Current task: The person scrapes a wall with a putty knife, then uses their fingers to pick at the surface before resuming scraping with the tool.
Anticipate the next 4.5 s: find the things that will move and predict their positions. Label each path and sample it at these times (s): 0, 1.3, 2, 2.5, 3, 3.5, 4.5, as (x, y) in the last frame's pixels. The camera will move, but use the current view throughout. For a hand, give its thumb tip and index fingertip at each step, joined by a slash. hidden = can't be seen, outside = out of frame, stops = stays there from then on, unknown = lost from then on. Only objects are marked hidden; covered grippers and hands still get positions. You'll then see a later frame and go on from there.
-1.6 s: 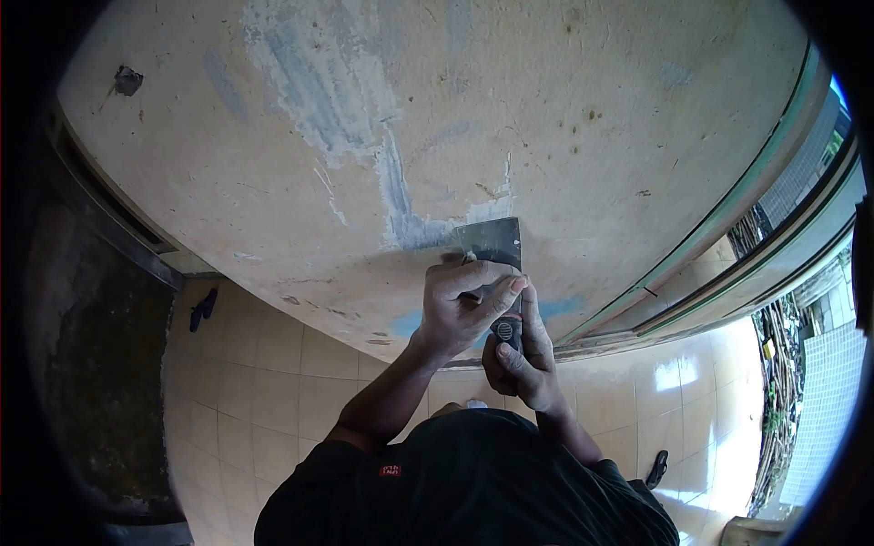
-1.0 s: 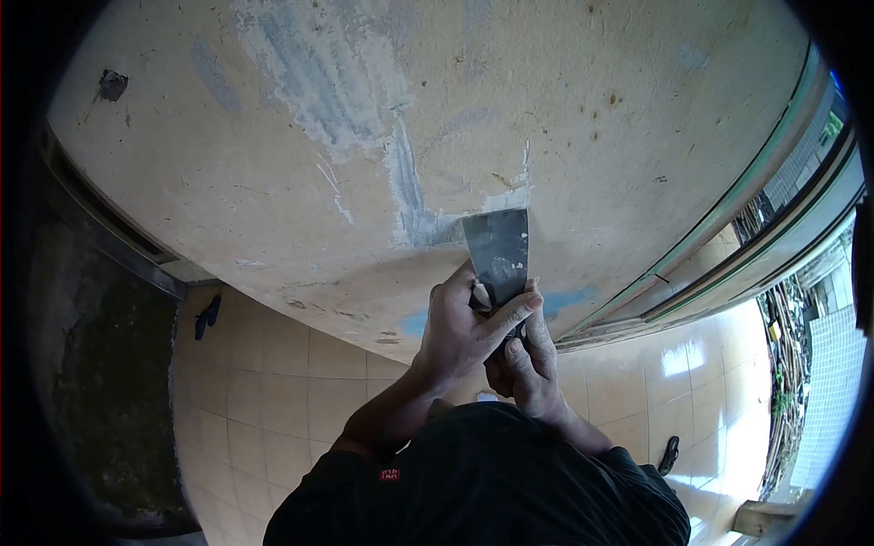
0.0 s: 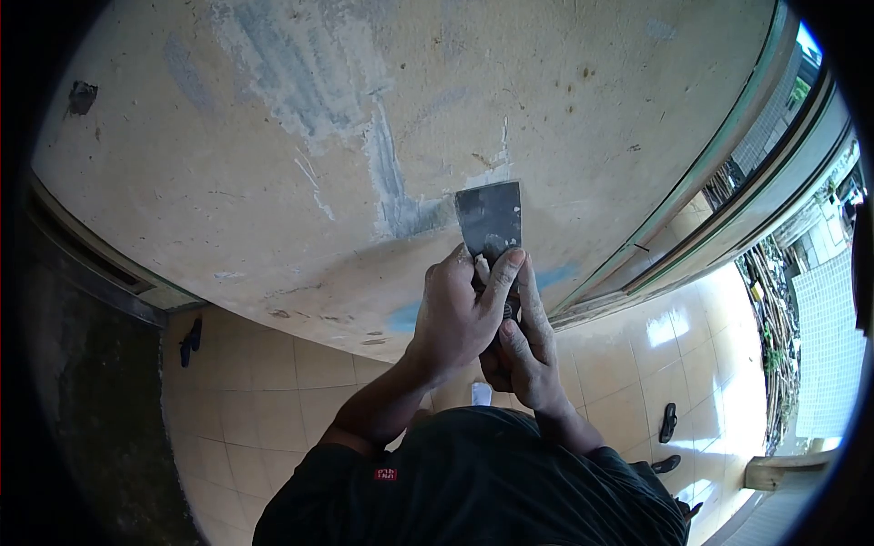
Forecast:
metal putty knife with dark handle: (493, 246) (494, 245) (500, 242) (501, 235) (504, 240) (507, 222) (496, 246)
left hand: (518, 259)/(504, 268) (517, 253)/(505, 265) (520, 248)/(514, 262) (524, 247)/(514, 264) (522, 245)/(516, 264) (525, 232)/(520, 249) (517, 255)/(505, 270)

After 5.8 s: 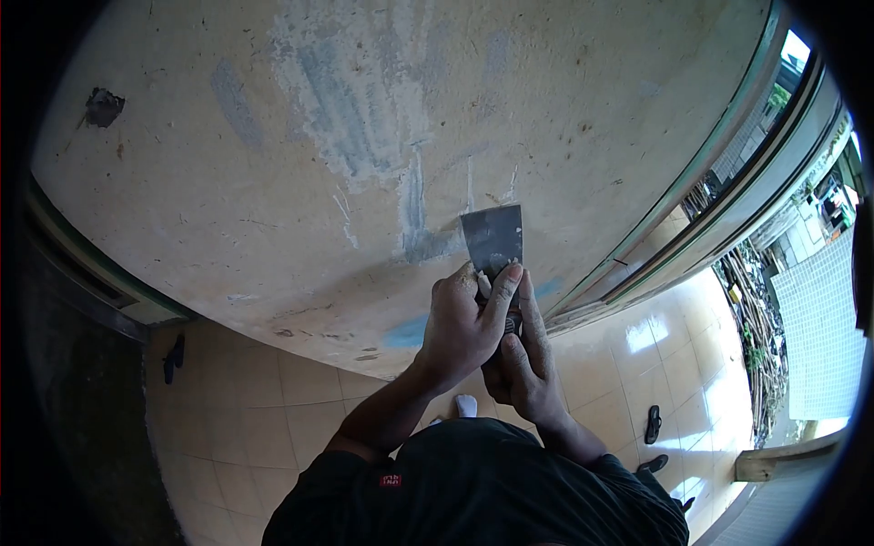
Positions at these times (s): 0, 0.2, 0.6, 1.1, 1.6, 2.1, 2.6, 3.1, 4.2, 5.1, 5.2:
metal putty knife with dark handle: (496, 262) (498, 257) (496, 256) (495, 256) (496, 259) (501, 246) (502, 251) (499, 262) (502, 255) (501, 243) (505, 227)
left hand: (511, 271)/(507, 286) (516, 265)/(509, 283) (519, 265)/(507, 279) (512, 269)/(505, 283) (513, 268)/(503, 279) (524, 255)/(513, 273) (523, 261)/(511, 277) (518, 268)/(506, 289) (518, 265)/(509, 281) (522, 251)/(512, 272) (525, 240)/(514, 263)
right hand: (508, 337)/(520, 281) (515, 328)/(531, 270) (510, 336)/(518, 277) (507, 334)/(521, 271) (508, 332)/(518, 275) (513, 329)/(524, 267) (515, 328)/(529, 267) (508, 330)/(518, 278) (511, 334)/(515, 278) (513, 320)/(529, 259) (517, 317)/(530, 252)

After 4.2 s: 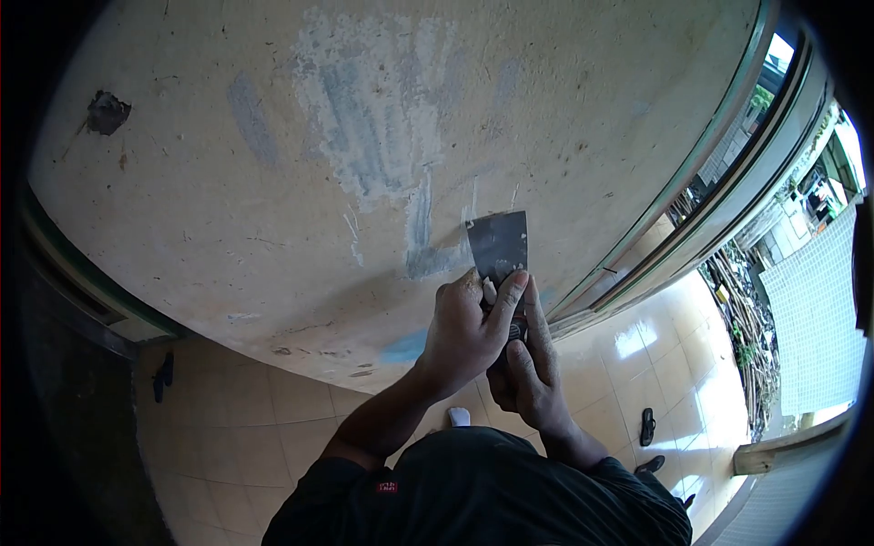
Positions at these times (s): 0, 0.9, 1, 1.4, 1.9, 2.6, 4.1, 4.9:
metal putty knife with dark handle: (501, 269) (501, 258) (505, 243) stops
left hand: (518, 278)/(508, 293) (522, 265)/(512, 285) (525, 255)/(515, 276) (527, 254)/(516, 274) (529, 262)/(515, 273) (528, 261)/(515, 275) (524, 251)/(512, 277) (523, 252)/(508, 268)
right hand: (513, 344)/(513, 290) (515, 330)/(527, 271) (520, 328)/(529, 265) (520, 326)/(530, 264) (523, 335)/(522, 277) (515, 329)/(523, 272) (514, 329)/(533, 262) (511, 322)/(526, 259)

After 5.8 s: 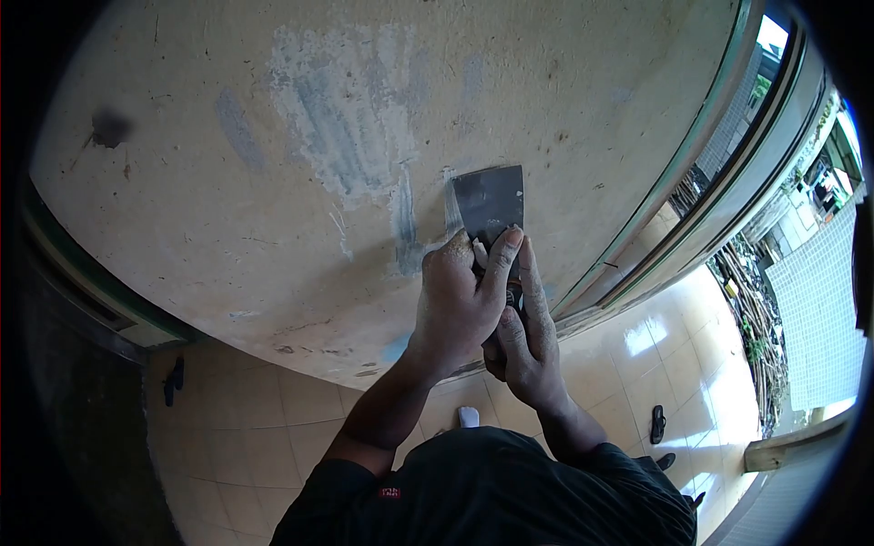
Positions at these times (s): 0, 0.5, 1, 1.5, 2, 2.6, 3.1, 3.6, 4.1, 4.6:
metal putty knife with dark handle: (493, 229) (489, 231) (499, 220) (457, 338) (457, 329) (433, 288) (434, 288) (436, 297) (432, 287) (430, 292)
left hand: (516, 238)/(504, 252) (512, 237)/(502, 258) (525, 231)/(508, 258) (470, 343)/(467, 356) (471, 332)/(467, 344) (452, 287)/(452, 303) (454, 285)/(454, 311) (455, 291)/(452, 313) (452, 289)/(451, 307) (452, 289)/(451, 317)
right hand: (504, 309)/(518, 245) (508, 309)/(519, 246) (515, 310)/(522, 245) (478, 396)/(480, 349) (479, 390)/(483, 345) (464, 358)/(460, 306) stops

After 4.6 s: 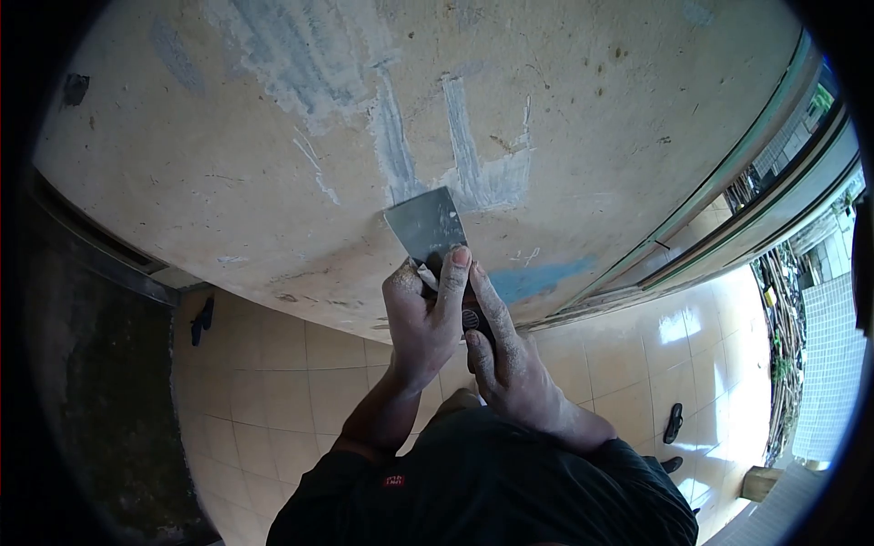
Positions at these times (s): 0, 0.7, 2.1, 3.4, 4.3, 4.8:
metal putty knife with dark handle: (437, 248) (433, 241) (432, 231) (498, 233) (496, 234) (498, 244)
left hand: (463, 247)/(460, 282) (460, 244)/(462, 277) (459, 227)/(459, 257) (516, 239)/(509, 267) (517, 244)/(509, 269) (521, 253)/(511, 274)
right hand: (472, 337)/(482, 269) (469, 338)/(477, 266) (466, 321)/(478, 247) (518, 312)/(531, 252) (510, 319)/(534, 250) (511, 329)/(529, 265)

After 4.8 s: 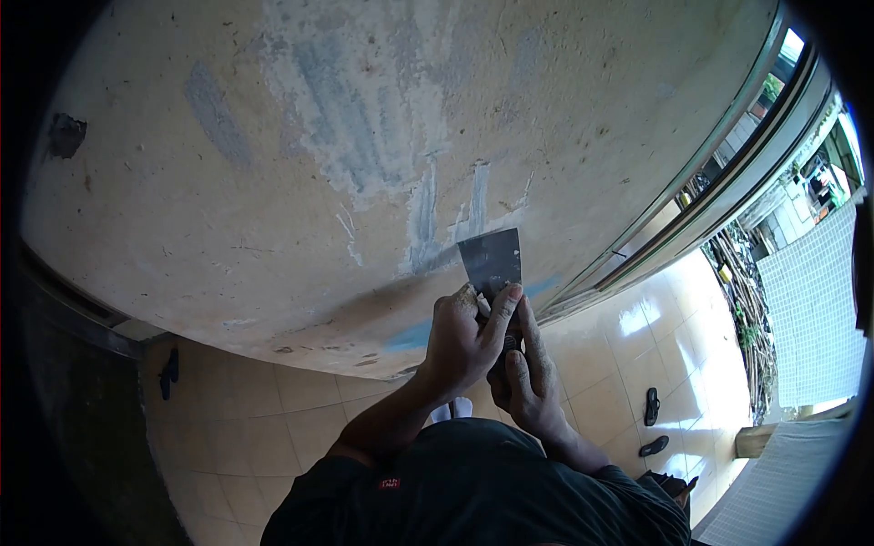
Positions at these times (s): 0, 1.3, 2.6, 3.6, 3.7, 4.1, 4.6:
metal putty knife with dark handle: (496, 283) (494, 274) (493, 261) (499, 245) stops
left hand: (518, 288)/(509, 305) (535, 311)/(531, 288) (518, 289)/(528, 297) (519, 276)/(535, 291) (522, 276)/(534, 291) (536, 271)/(534, 293) (536, 274)/(532, 294)

